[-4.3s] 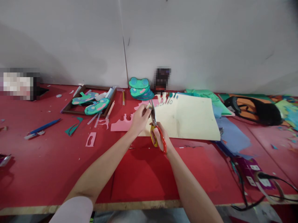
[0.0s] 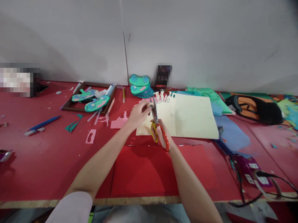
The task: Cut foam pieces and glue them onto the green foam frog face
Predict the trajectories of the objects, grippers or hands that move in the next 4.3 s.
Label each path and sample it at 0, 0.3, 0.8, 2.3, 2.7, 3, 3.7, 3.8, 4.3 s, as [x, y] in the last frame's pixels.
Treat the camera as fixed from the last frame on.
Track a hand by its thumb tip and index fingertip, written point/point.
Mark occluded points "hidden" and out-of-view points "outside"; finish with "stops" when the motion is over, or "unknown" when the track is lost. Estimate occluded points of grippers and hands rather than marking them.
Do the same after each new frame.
scissors with red and yellow handles: [156, 123] [157, 123] [161, 121] [173, 134] [171, 134] [171, 133] [173, 137] stops
small pale yellow foam piece: hidden hidden [153, 107] [154, 138] [154, 139] [155, 140] [156, 142] stops
left hand: [152, 106]/[149, 111] [152, 108]/[150, 111] [154, 108]/[149, 112] [155, 136]/[150, 137] [155, 137]/[151, 139] [159, 142]/[154, 142] [161, 145]/[155, 145] stops
right hand: [157, 126]/[152, 123] [156, 125]/[152, 124] [156, 121]/[157, 124] [162, 140]/[167, 130] [161, 139]/[165, 129] [160, 140]/[164, 130] [160, 142]/[166, 132] [159, 142]/[166, 131] [160, 145]/[165, 133]

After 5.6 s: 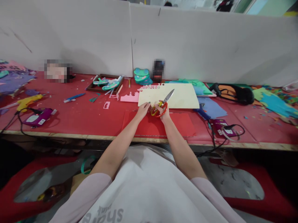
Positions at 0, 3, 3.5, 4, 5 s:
scissors with red and yellow handles: [164, 103] [155, 110] hidden hidden [157, 112]
small pale yellow foam piece: [152, 105] [152, 99] stops
left hand: [152, 104]/[151, 108] [153, 96]/[152, 100] [153, 96]/[152, 101] [153, 96]/[151, 101] [152, 100]/[149, 103]
right hand: [155, 105]/[160, 101] [154, 112]/[151, 113] unknown

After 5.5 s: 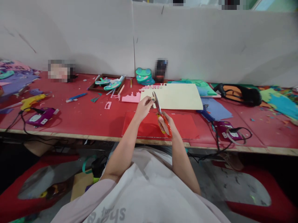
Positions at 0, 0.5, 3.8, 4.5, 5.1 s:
scissors with red and yellow handles: hidden hidden [162, 112] [165, 106] [167, 107]
small pale yellow foam piece: [153, 100] [152, 99] [152, 101] [151, 108] [153, 106]
left hand: [154, 99]/[152, 104] [154, 98]/[151, 102] [151, 101]/[151, 104] [151, 107]/[152, 109] [153, 106]/[153, 109]

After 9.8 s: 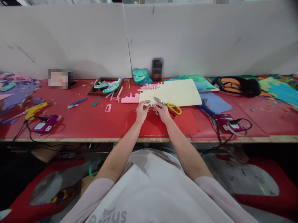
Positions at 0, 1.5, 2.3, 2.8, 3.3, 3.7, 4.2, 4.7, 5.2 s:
small pale yellow foam piece: [151, 105] [151, 105] [142, 105] [131, 108] [133, 109] [139, 105] [143, 104] [148, 107] [149, 106]
left hand: [150, 104]/[150, 103] [149, 105]/[150, 104] [140, 105]/[142, 104] [128, 108]/[129, 108] [131, 108]/[132, 108] [139, 105]/[139, 105] [142, 104]/[144, 103] [148, 106]/[148, 106] [148, 106]/[147, 106]

